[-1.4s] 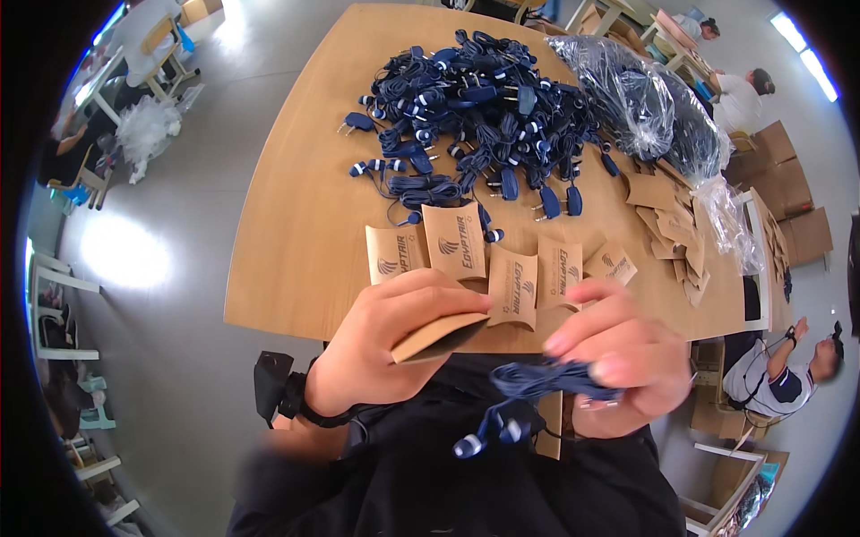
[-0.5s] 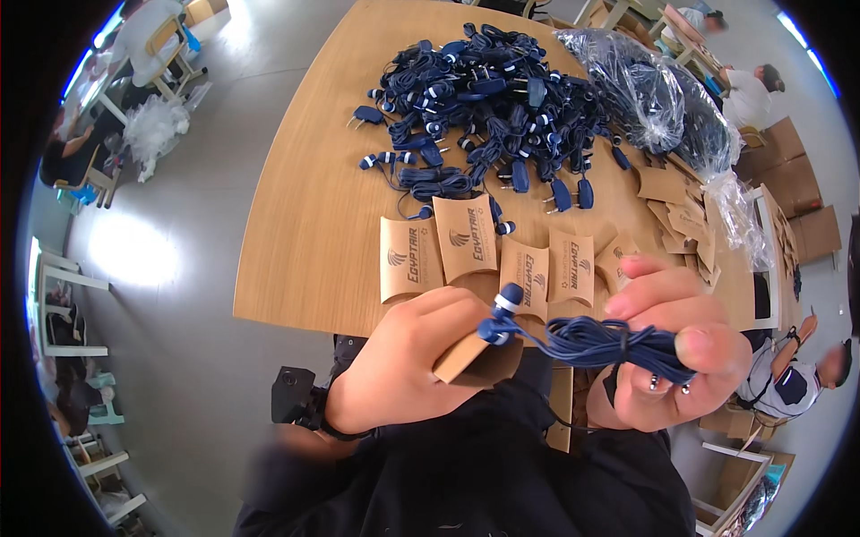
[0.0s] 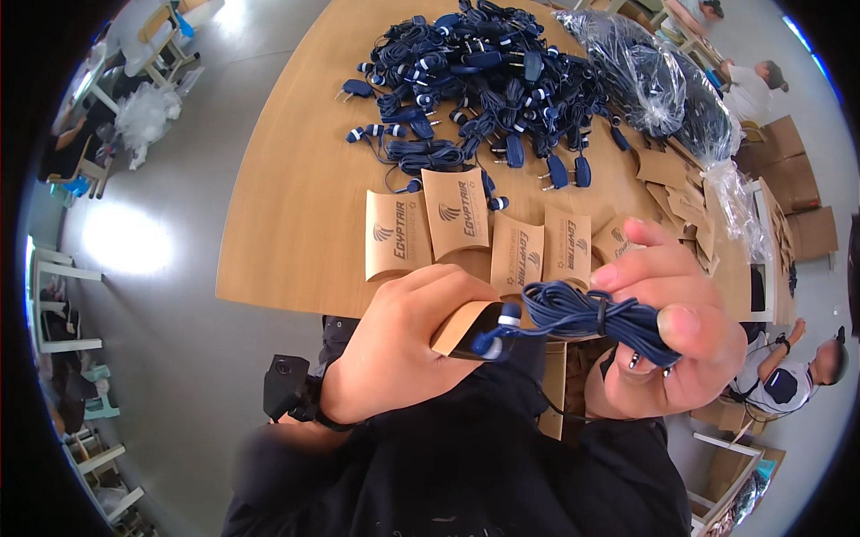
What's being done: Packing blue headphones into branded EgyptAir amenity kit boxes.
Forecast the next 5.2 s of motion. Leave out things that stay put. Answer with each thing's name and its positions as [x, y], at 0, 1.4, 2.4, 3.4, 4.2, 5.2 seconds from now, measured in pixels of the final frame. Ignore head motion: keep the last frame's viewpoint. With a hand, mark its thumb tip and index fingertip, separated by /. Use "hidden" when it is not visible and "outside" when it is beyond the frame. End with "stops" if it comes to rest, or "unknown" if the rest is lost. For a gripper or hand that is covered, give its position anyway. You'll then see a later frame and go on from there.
kraft EgyptAir pillow box: [466, 329] [476, 322] [462, 324] [484, 318] [496, 326] [494, 312]
coiled blue earphones: [594, 314] [501, 340] [492, 343] [502, 323] [510, 328] [504, 313]
left hand: [485, 344]/[493, 306] [487, 337]/[500, 299] [490, 340]/[501, 307] [500, 339]/[508, 296] [507, 339]/[516, 305] [514, 330]/[512, 293]
right hand: [615, 369]/[660, 302] [526, 353]/[516, 349] [508, 343]/[514, 344] [521, 329]/[515, 319] [531, 342]/[525, 337] [521, 326]/[523, 320]

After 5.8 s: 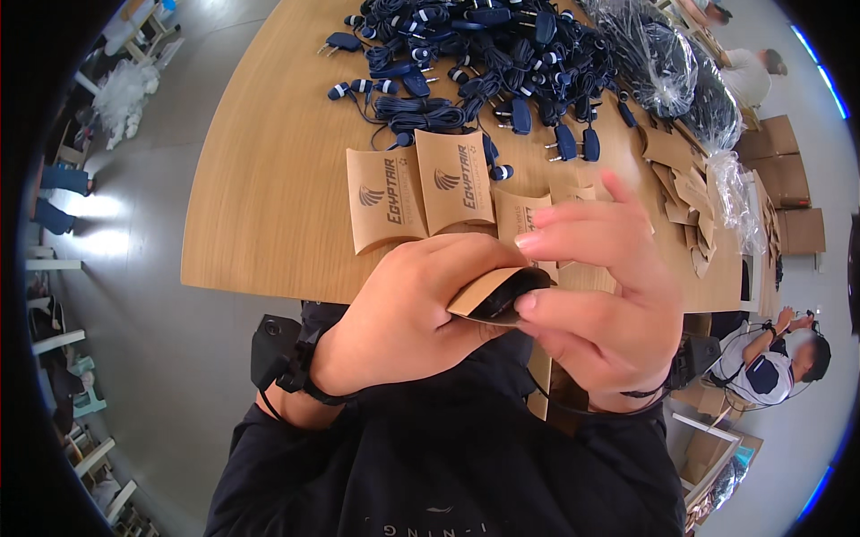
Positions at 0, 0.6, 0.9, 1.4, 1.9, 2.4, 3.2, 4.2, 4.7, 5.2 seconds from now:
kraft EgyptAir pillow box: [497, 295] [484, 308] [483, 296] [501, 293] [491, 262] [489, 266] [483, 275] [495, 271] [496, 267] [505, 269]
left hand: [508, 325]/[520, 268] [498, 329]/[523, 280] [492, 323]/[520, 268] [501, 327]/[519, 259] [509, 314]/[494, 207] [491, 295]/[492, 245] [495, 304]/[501, 242] [482, 259]/[500, 245] [500, 269]/[481, 227] [493, 279]/[500, 254]
right hand: [521, 320]/[531, 308] [493, 331]/[496, 319] [486, 334]/[501, 302] [497, 330]/[536, 323] [525, 311]/[549, 293] [513, 300]/[507, 294] [507, 301]/[521, 283] [515, 264]/[526, 253] [512, 263]/[525, 239] [514, 282]/[526, 256]

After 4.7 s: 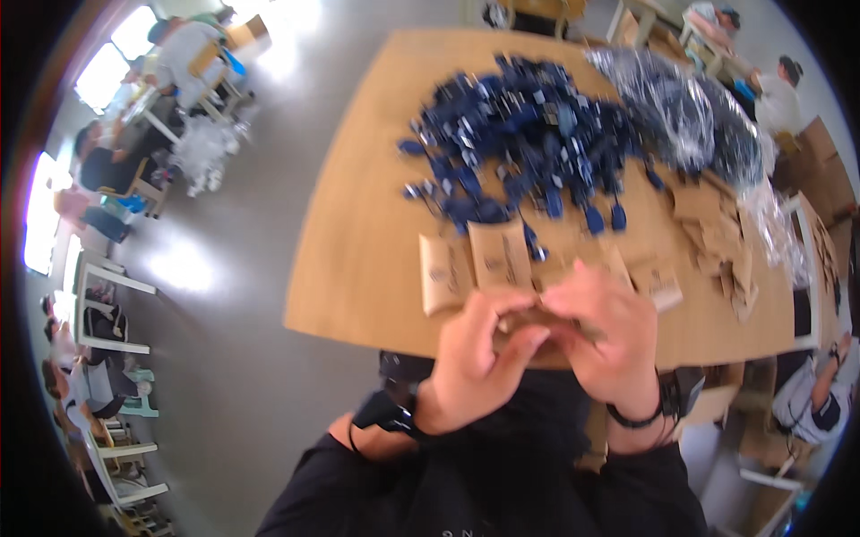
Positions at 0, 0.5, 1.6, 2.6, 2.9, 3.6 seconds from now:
kraft EgyptAir pillow box: [540, 329] [546, 329] [561, 386] [617, 237] stops
left hand: [539, 329]/[524, 297] [534, 337]/[535, 316] [525, 368]/[520, 329] [500, 331]/[501, 318] [487, 325]/[485, 309] [502, 337]/[506, 321]
right hand: [549, 324]/[554, 305] [552, 340]/[553, 317] [531, 439]/[579, 321] unknown

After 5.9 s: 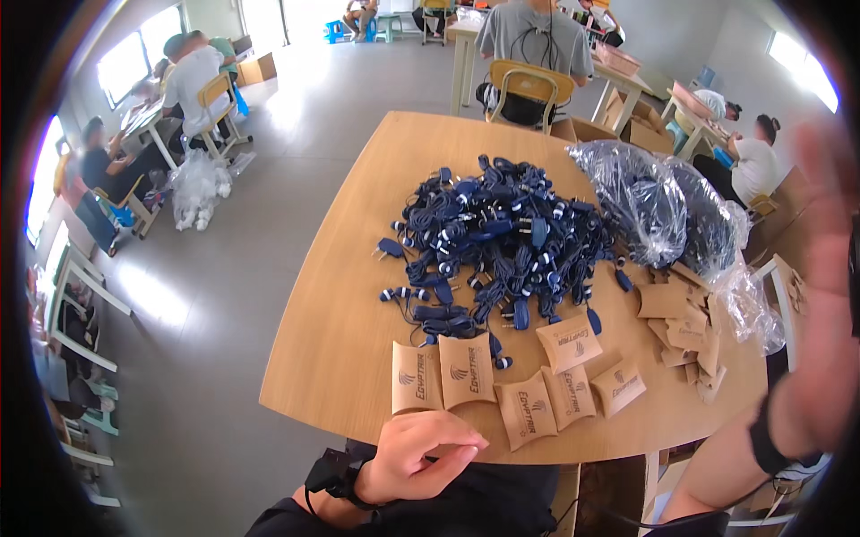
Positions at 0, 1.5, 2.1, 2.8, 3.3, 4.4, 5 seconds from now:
coiled blue earphones: [427, 277] [427, 277] [438, 271] [493, 175] [497, 446] [489, 446] [555, 497]
left hand: [466, 443]/[472, 435] [494, 446]/[496, 437] [503, 451]/[500, 439] [500, 454]/[497, 445] [496, 486]/[482, 415] [488, 451]/[479, 434] [562, 375]/[560, 342]

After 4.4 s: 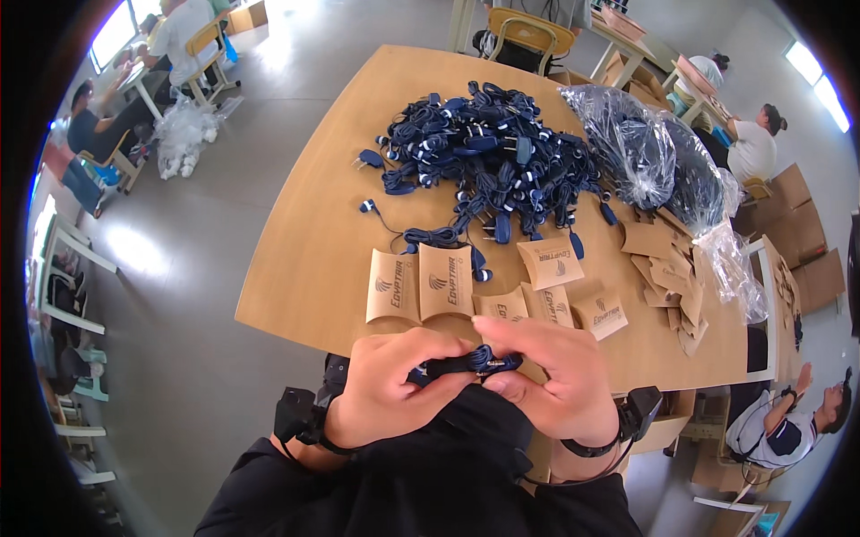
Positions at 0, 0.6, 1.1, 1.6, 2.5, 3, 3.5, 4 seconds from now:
coiled blue earphones: [468, 362] [527, 435] [518, 455] [520, 445] [440, 442] [429, 412] [483, 373] [433, 371]
kraft EgyptAir pillow box: [646, 239] [646, 239] [647, 242] [614, 254] [466, 302] [414, 327] [423, 367] [423, 357]
left hand: [467, 375]/[459, 352] [551, 291]/[551, 255] [624, 252]/[649, 233] [643, 239]/[665, 217] [491, 321]/[506, 270] [435, 339]/[452, 300] [439, 380]/[441, 355] [429, 372]/[438, 346]
right hand: [485, 380]/[480, 325] [532, 445]/[533, 422] [521, 465]/[521, 447] [528, 457]/[529, 440] [460, 441]/[451, 429] [452, 422]/[458, 397] [529, 438]/[566, 341] [476, 388]/[486, 366]

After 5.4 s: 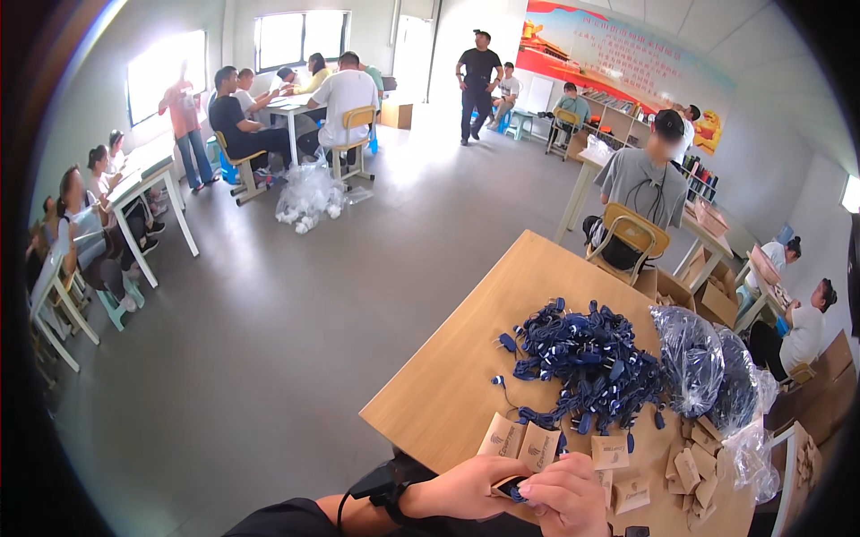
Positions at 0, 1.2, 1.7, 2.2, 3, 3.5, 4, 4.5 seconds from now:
right hand: [532, 498]/[529, 490] [517, 515]/[525, 504] [520, 506]/[514, 501] [521, 506]/[521, 500] [514, 506]/[518, 494] [523, 499]/[525, 491] [518, 505]/[522, 499] [512, 507]/[516, 499]

